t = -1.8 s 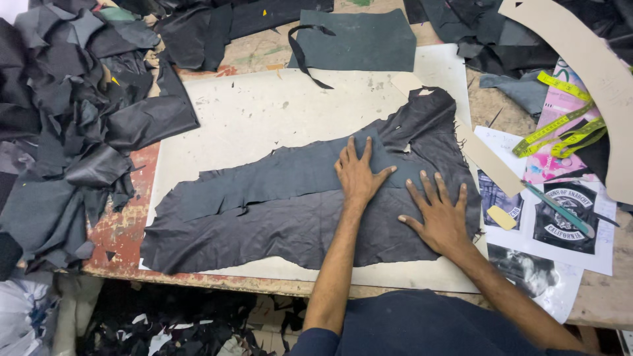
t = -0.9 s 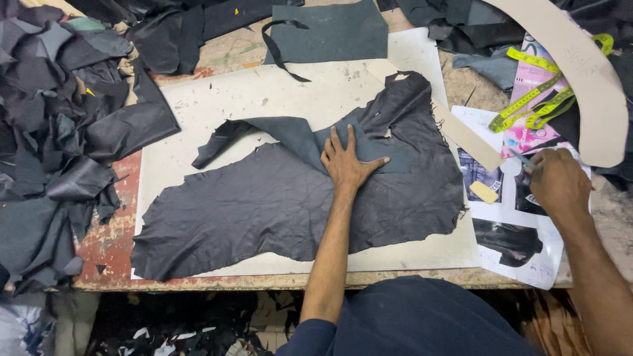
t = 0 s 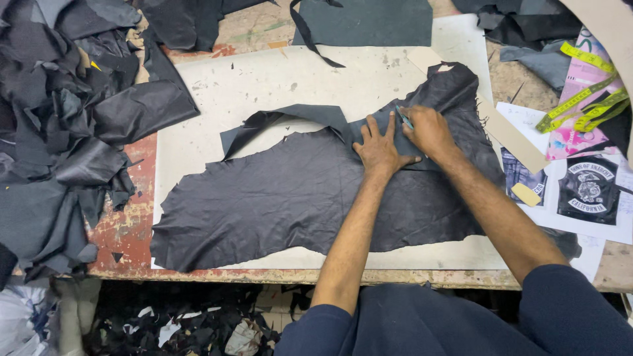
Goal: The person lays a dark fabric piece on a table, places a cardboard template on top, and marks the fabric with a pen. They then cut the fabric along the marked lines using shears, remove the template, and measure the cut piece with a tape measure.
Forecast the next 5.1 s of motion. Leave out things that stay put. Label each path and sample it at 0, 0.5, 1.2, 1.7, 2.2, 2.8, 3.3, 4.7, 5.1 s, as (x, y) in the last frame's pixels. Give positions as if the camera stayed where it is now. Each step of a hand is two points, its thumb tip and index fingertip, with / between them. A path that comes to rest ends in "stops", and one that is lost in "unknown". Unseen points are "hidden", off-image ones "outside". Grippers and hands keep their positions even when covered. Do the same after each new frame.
long grey-blue leather panel: (336, 121) (335, 120) (328, 118) (331, 104) (337, 106) (340, 101) (336, 138) (315, 147) (321, 149)
teal cutting knife: (405, 119) (412, 136) (448, 138) (458, 143) (452, 188) (421, 124) (417, 134) (427, 128) (429, 126)
left hand: (421, 163)/(392, 112) (420, 164)/(393, 110) (413, 161)/(386, 106) (412, 159)/(384, 104) (416, 161)/(388, 107) (419, 144)/(386, 94) (316, 128)/(292, 125) (201, 180)/(185, 175) (215, 177)/(204, 167)
right hand: (404, 126)/(402, 108) (412, 141)/(405, 124) (455, 148)/(436, 138) (468, 151)/(450, 141) (449, 189)/(450, 170) (413, 130)/(420, 121) (409, 143)/(418, 127) (419, 139)/(428, 128) (423, 135)/(431, 128)

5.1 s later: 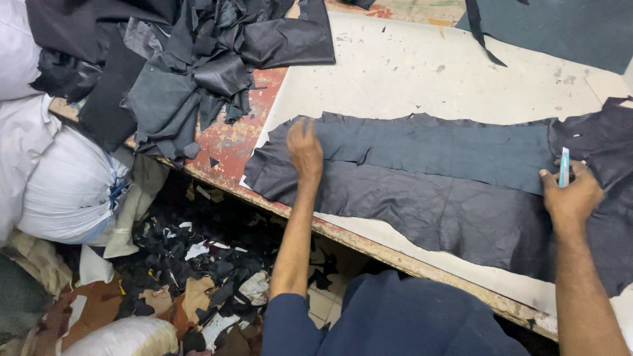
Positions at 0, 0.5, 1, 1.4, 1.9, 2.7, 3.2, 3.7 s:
long grey-blue leather panel: (430, 147) (429, 139) (428, 144) (433, 138) (426, 136) (419, 141) (422, 137) (426, 137)
teal cutting knife: (564, 168) (563, 167) (560, 168) (556, 167) (555, 168) (562, 169) (598, 201) outside
left hand: (318, 135)/(313, 121) (370, 144)/(337, 118) (370, 147)/(336, 117) (421, 147)/(420, 121) (440, 153)/(443, 141) (433, 170)/(432, 149) (432, 170)/(433, 151) (427, 169)/(428, 150)
right hand: (545, 176)/(559, 172) (542, 176)/(555, 171) (520, 172)/(556, 162) (515, 173)/(552, 160) (512, 173)/(548, 160) (543, 167)/(553, 163) (577, 205)/(591, 196) outside

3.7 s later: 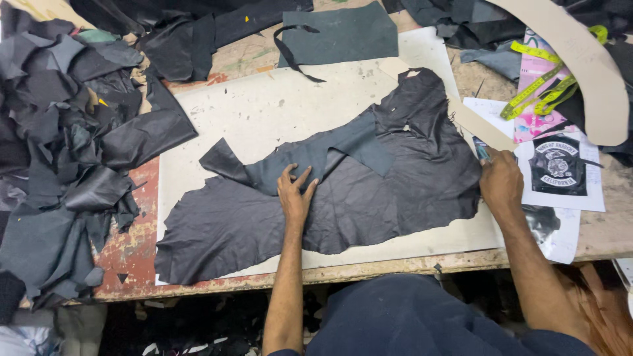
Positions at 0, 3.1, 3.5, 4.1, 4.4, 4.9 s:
teal cutting knife: (484, 154) (488, 178) stops
green printed cardboard template: hidden hidden hidden (306, 229) (305, 231) (307, 214)
left hand: (317, 183)/(309, 168) (561, 256)/(575, 223) (394, 210)/(366, 165) (207, 257)/(213, 246) (210, 246)/(209, 240) (223, 244)/(218, 242)

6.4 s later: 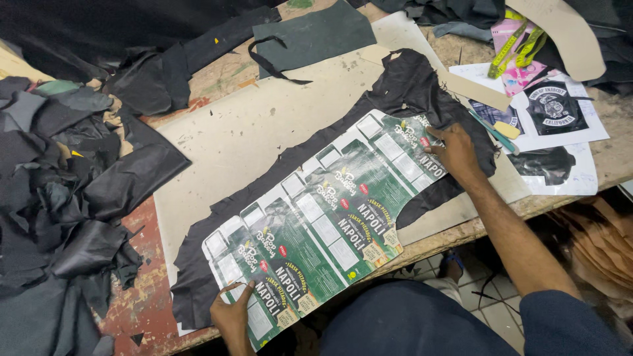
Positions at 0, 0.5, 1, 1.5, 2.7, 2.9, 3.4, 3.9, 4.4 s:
teal cutting knife: (493, 131) (493, 131) (493, 131) (493, 131) (493, 131) (493, 131) (493, 131) (493, 131) (473, 121)
green printed cardboard template: (321, 222) (321, 219) (325, 213) (328, 209) (336, 194) (337, 196) (319, 209) (317, 209) (318, 216)
left hand: (252, 283)/(241, 287) (252, 281)/(241, 283) (253, 280)/(243, 282) (246, 271)/(234, 275) (258, 234)/(222, 224) (261, 214)/(224, 210) (256, 221)/(219, 215) (250, 228)/(213, 223) (250, 228)/(211, 225)
right hand: (426, 152)/(429, 128) (426, 151)/(430, 127) (427, 155)/(429, 129) (425, 150)/(436, 125) (414, 137)/(422, 114) (421, 144)/(429, 120) (422, 154)/(425, 134) (432, 162)/(432, 146) (482, 133)/(482, 125)

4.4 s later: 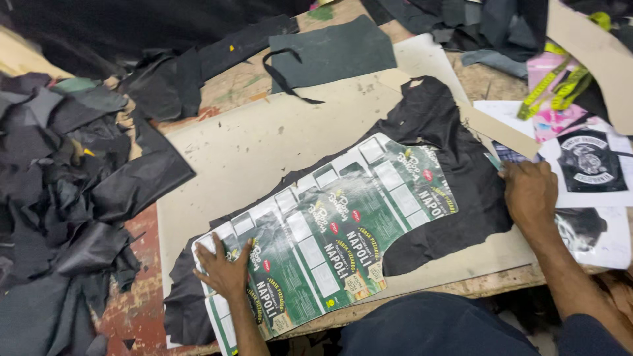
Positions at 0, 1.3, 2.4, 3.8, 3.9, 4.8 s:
teal cutting knife: (496, 164) (464, 175) (203, 238) (317, 170) (324, 165) (444, 93)
green printed cardboard template: (321, 235) (342, 222) (318, 239) (340, 231) (337, 232) (334, 228)
left hand: (251, 242)/(213, 234) (255, 237)/(211, 234) (251, 240)/(205, 241) (245, 242)/(194, 250) stops
right hand: (505, 174)/(506, 165) (448, 193)/(460, 180) (216, 238)/(209, 234) (331, 170)/(318, 169) (341, 167)/(326, 165) (418, 117)/(406, 112)

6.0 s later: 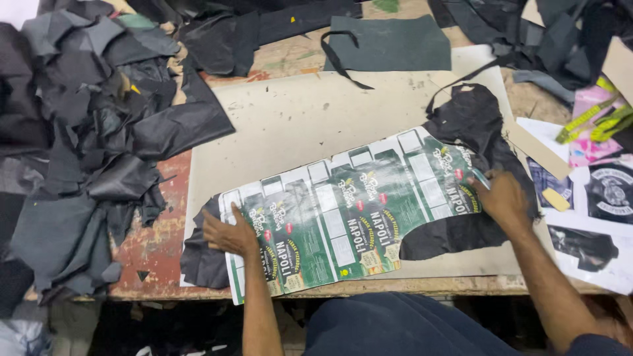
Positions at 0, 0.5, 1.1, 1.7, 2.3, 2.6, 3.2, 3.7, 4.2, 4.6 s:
teal cutting knife: (480, 178) (479, 192) (479, 206) (481, 206) (481, 208) (481, 208) (485, 209) (480, 202) (470, 208) (466, 209)
green printed cardboard template: (344, 213) (341, 212) (342, 220) (346, 222) (340, 221) (342, 221) (354, 223) (365, 215) (349, 221) (345, 224)
left hand: (241, 202)/(205, 211) (234, 207)/(215, 221) (224, 223)/(220, 229) (226, 221)/(222, 228) (225, 221)/(221, 229) (223, 223)/(219, 230) (224, 224)/(221, 227) (224, 219)/(221, 224) (240, 210)/(229, 205) (440, 186)/(410, 156)
right hand: (470, 178)/(489, 175) (453, 200)/(478, 191) (472, 208)/(478, 189) (473, 212)/(480, 193) (473, 212)/(480, 196) (472, 215)/(478, 197) (475, 217)/(481, 199) (466, 209)/(471, 198) (461, 214)/(467, 194) (457, 215)/(463, 193)

